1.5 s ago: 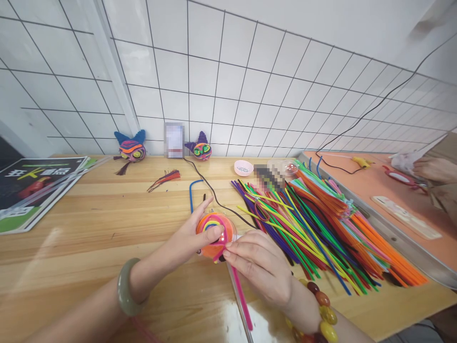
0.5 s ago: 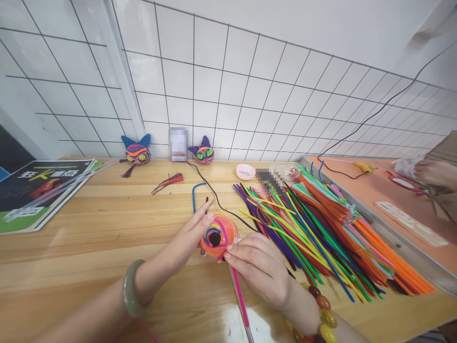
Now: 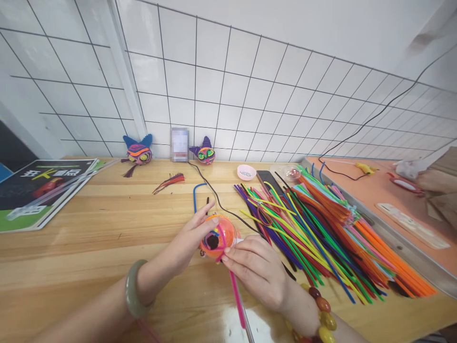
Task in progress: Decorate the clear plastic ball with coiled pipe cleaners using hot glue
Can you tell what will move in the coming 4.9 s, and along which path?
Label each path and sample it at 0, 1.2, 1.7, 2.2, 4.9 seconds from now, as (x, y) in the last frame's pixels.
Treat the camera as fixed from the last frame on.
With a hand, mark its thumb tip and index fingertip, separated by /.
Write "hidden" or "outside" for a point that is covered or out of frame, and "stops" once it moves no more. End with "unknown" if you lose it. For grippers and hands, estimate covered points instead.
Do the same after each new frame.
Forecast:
orange decorated plastic ball: (218, 236) (218, 235) (219, 233) (217, 231) (197, 216)
pink pipe cleaner: (233, 276) (235, 275) (234, 273) (235, 273) (206, 232)
left hand: (220, 215)/(215, 203) (206, 201)/(213, 199) (235, 237)/(212, 201) (233, 237)/(208, 196) (201, 201)/(195, 191)

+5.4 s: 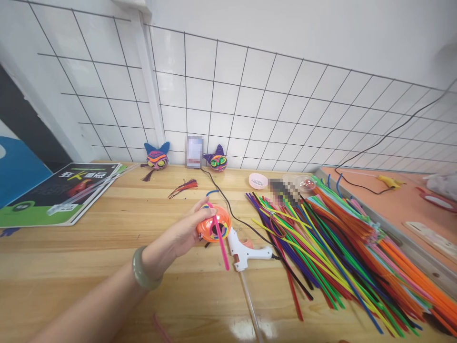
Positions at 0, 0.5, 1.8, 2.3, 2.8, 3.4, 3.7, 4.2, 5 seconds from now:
orange decorated plastic ball: (214, 223) (213, 223) (214, 225) (214, 224) (215, 221) (214, 217) (212, 214) stops
pink pipe cleaner: (221, 240) (223, 244) (224, 225) (223, 224) (224, 220) (224, 217) stops
left hand: (216, 209)/(210, 198) (219, 209)/(210, 196) (218, 209)/(213, 196) (214, 207)/(213, 195) (214, 205)/(217, 202) (214, 204)/(203, 190) (216, 204)/(201, 186) (216, 203)/(204, 188) (221, 207)/(206, 189)

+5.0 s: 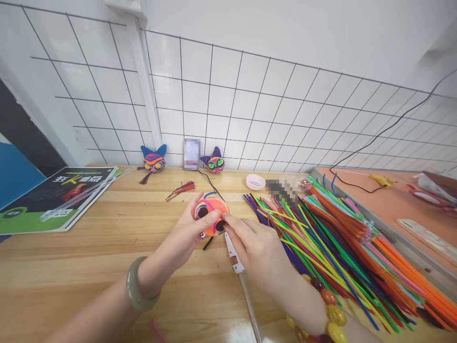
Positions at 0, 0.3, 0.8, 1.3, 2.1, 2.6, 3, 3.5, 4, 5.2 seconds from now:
orange decorated plastic ball: (212, 215) (210, 215) (211, 215) (213, 218) (213, 225) (213, 225) (214, 220) stops
pink pipe cleaner: (220, 218) (218, 218) (218, 219) (219, 223) (223, 241) (224, 234) (225, 230) (227, 230) (225, 224) (220, 226)
left hand: (219, 209)/(204, 191) (220, 212)/(201, 190) (219, 210)/(200, 187) (219, 218)/(207, 189) (208, 212)/(211, 196) (210, 204)/(218, 206) (224, 225)/(227, 210) (222, 224)/(214, 193) (226, 226)/(217, 198) (220, 228)/(217, 199)
right hand: (232, 228)/(223, 218) (228, 229)/(221, 218) (226, 230)/(221, 213) (227, 230)/(221, 216) (257, 199)/(260, 199) (225, 238)/(226, 244) (228, 232)/(225, 238) (229, 227)/(227, 233) (231, 231)/(228, 235) (227, 233)/(221, 233)

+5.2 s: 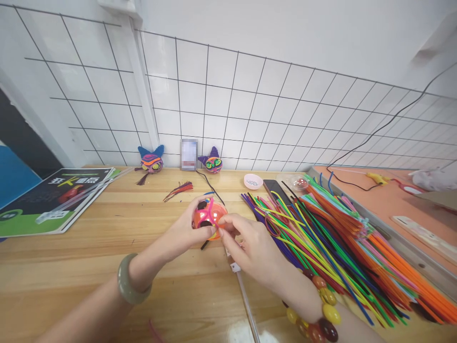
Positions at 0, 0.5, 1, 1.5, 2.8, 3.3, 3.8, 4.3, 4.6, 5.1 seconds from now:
orange decorated plastic ball: (210, 218) (210, 219) (210, 219) (210, 218) (209, 219) (210, 215) (204, 207) (207, 215) stops
pink pipe cleaner: (217, 226) (219, 230) (220, 237) (220, 235) (218, 221) (216, 217) (211, 211) (215, 217) (215, 217) (221, 231)
left hand: (217, 228)/(214, 199) (219, 233)/(213, 198) (220, 232)/(215, 198) (218, 230)/(211, 197) (219, 224)/(210, 196) (219, 221)/(206, 190) (212, 209)/(193, 181) (211, 205)/(197, 187) (212, 206)/(196, 188) (214, 209)/(197, 188)
right hand: (223, 233)/(218, 232) (225, 233)/(219, 233) (221, 232)/(218, 233) (227, 233)/(218, 229) (226, 228)/(214, 225) (228, 228)/(217, 221) (226, 230)/(215, 221) (224, 225)/(215, 222) (223, 223)/(216, 222) (219, 225)/(220, 227)

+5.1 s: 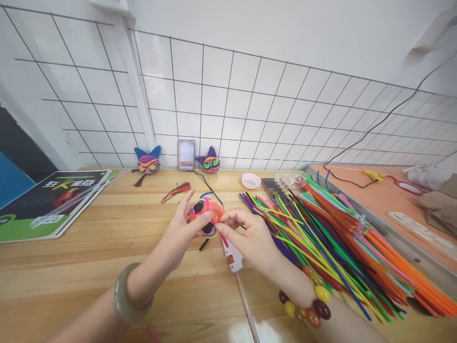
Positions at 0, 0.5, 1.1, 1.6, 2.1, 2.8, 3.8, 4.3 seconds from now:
orange decorated plastic ball: (206, 217) (206, 219) (206, 219) (212, 228) (191, 201) (195, 207) (211, 228) (210, 228)
pink pipe cleaner: (219, 232) (225, 232) (218, 228) (223, 224) (178, 185) (194, 196) (232, 226) (234, 229)
white hot glue gun: (233, 255) (233, 255) (233, 255) (233, 255) (233, 255) (247, 247) (255, 261) (255, 261)
left hand: (211, 209)/(194, 189) (211, 209)/(193, 190) (207, 207)/(196, 193) (215, 216)/(202, 199) (181, 191)/(190, 186) (189, 195)/(197, 190) (215, 213)/(197, 202) (216, 212)/(196, 200)
right hand: (217, 226)/(218, 228) (217, 223)/(221, 222) (217, 234)/(226, 232) (228, 222)/(230, 228) (245, 249)/(236, 244) (240, 255)/(242, 258) (246, 263)/(251, 270) (246, 263)/(254, 274)

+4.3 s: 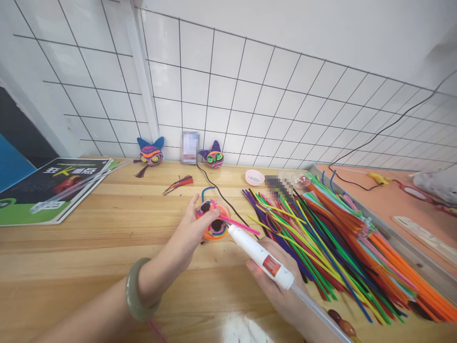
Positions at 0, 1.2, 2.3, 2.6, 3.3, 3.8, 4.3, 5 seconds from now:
orange decorated plastic ball: (213, 222) (216, 226) (218, 226) (217, 223) (203, 209) (219, 227) (226, 233) (227, 235)
pink pipe cleaner: (237, 224) (236, 225) (236, 222) (232, 215) (221, 207) (241, 238) stops
white hot glue gun: (262, 258) (265, 261) (269, 266) (267, 267) (231, 258) stops
left hand: (221, 207)/(199, 194) (221, 208)/(211, 200) (219, 205)/(212, 199) (215, 203)/(214, 199) (205, 193)/(194, 185) (226, 213)/(210, 194) (232, 219)/(216, 202) (229, 217)/(216, 204)
right hand: (250, 259)/(258, 270) (252, 261)/(261, 272) (257, 267)/(264, 278) (255, 269)/(259, 274) (235, 253)/(246, 271) (251, 257)/(245, 241) (255, 253)/(244, 241) (252, 255)/(240, 243)

